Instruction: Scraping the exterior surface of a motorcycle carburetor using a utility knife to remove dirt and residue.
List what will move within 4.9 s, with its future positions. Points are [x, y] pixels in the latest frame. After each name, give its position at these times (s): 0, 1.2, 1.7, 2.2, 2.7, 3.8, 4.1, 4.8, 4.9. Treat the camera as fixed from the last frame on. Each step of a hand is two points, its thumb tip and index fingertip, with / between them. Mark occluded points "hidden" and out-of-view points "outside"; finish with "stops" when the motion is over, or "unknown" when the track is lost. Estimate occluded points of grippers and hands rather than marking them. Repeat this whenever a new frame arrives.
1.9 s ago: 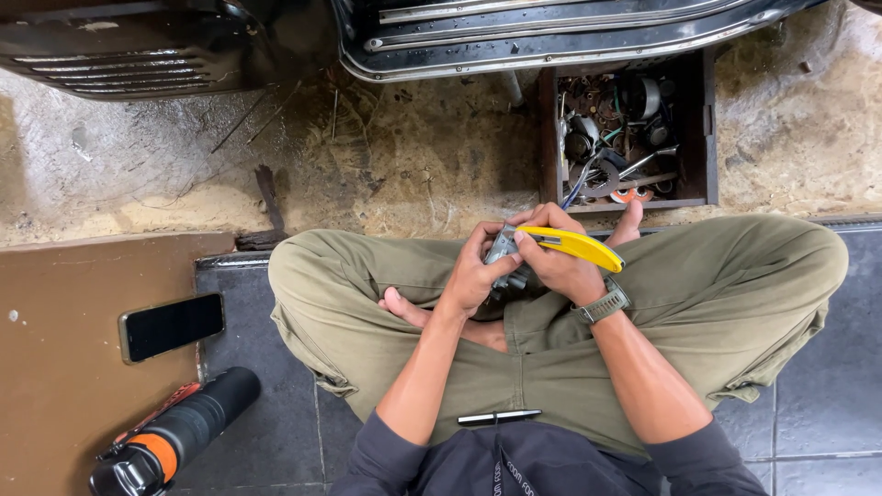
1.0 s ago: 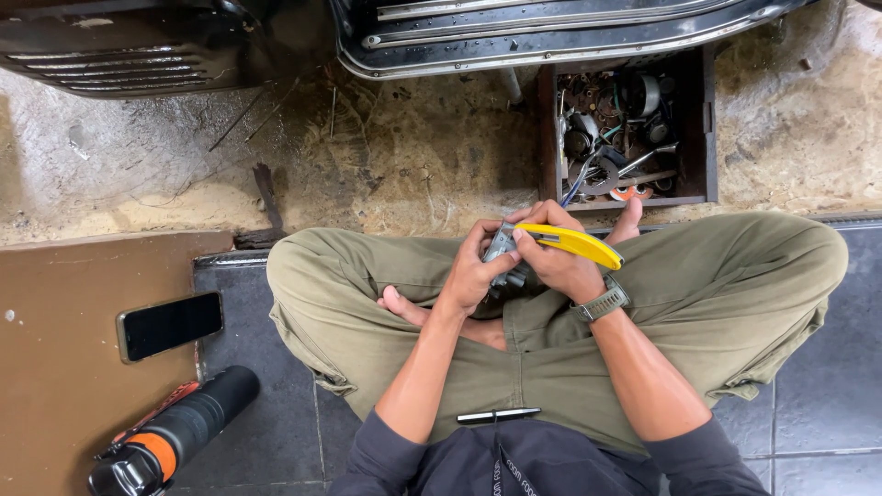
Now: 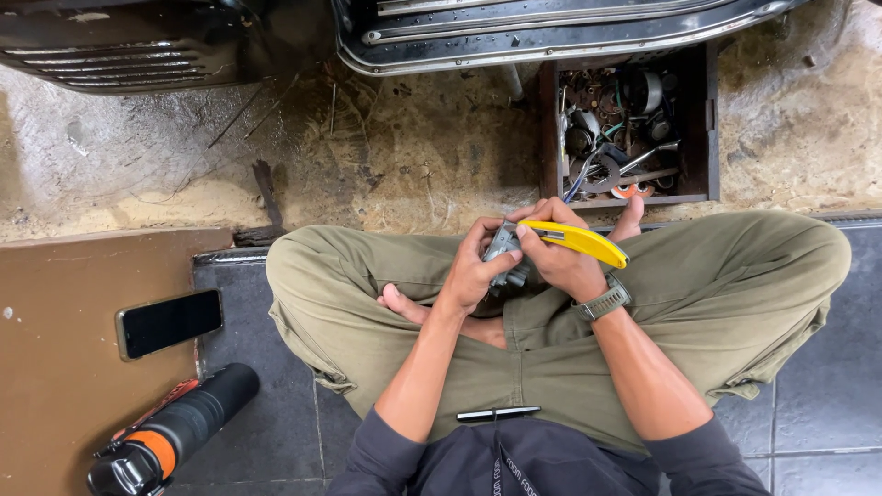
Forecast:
yellow utility knife: [575, 240] [575, 239] [572, 240] [575, 240] [576, 239] [588, 225] stops

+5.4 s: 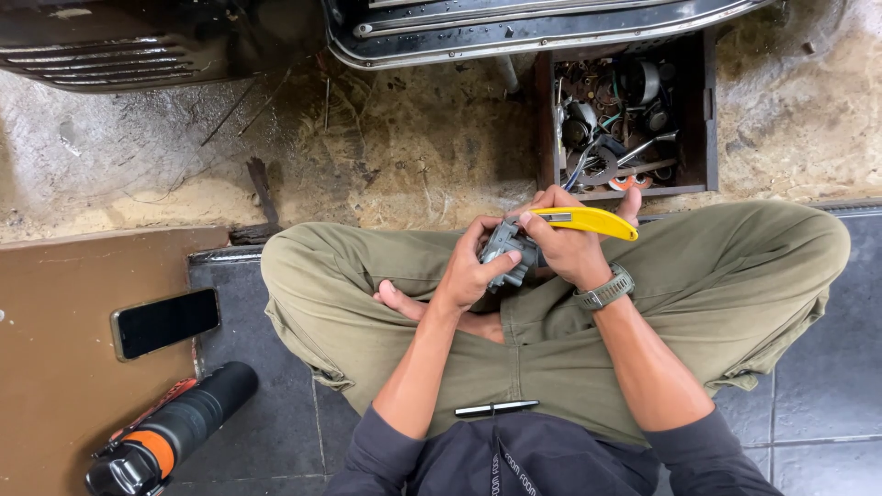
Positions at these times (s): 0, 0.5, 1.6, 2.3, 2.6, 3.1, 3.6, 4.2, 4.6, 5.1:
yellow utility knife: [584, 219] [584, 219] [577, 240] [573, 247] [573, 245] [572, 246] [577, 253] [565, 268] stops
gray metal carburetor: [507, 252] [507, 252] [504, 248] [502, 248] [501, 247] [500, 246] [499, 245] [494, 242] stops
left hand: [522, 261]/[511, 228] [522, 261]/[509, 227] [523, 257]/[506, 223] [522, 256]/[504, 222] [523, 255]/[505, 223] [523, 255]/[505, 223] [523, 257]/[502, 221] [520, 246]/[495, 218] stops
right hand: [520, 215]/[529, 219] [521, 216]/[530, 221] [521, 215]/[536, 231] [516, 218]/[531, 235] [517, 216]/[533, 236] [516, 217]/[534, 236] [518, 220]/[533, 235] [512, 236]/[525, 238] stops

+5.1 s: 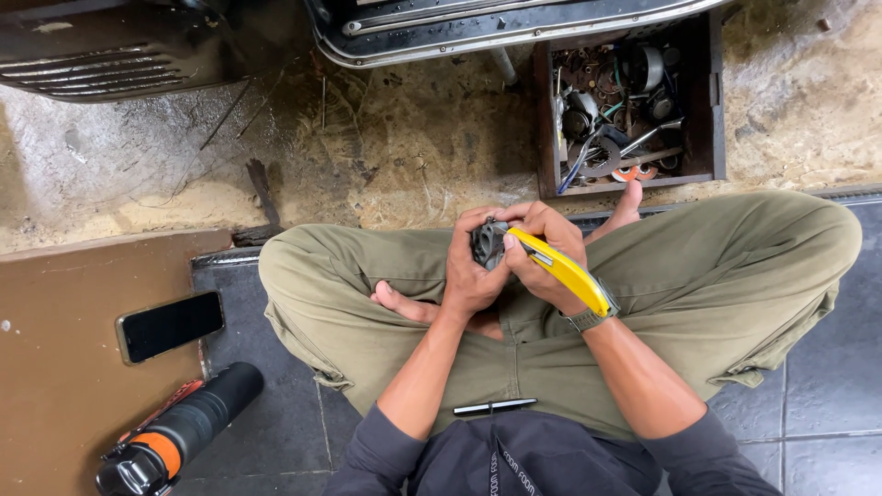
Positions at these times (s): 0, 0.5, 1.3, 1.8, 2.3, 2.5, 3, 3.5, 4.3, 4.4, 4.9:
yellow utility knife: [562, 269] [569, 254] [559, 251] [558, 249] [558, 250] [559, 247] [557, 245] stops
right hand: [506, 239]/[519, 239] [513, 226]/[525, 229] [502, 230]/[517, 230] [502, 228]/[516, 230] [503, 226]/[517, 230] [503, 225]/[515, 228] [503, 224]/[517, 226] [502, 226]/[516, 226] [498, 229]/[514, 226] [504, 224]/[516, 220] [500, 227]/[515, 218]

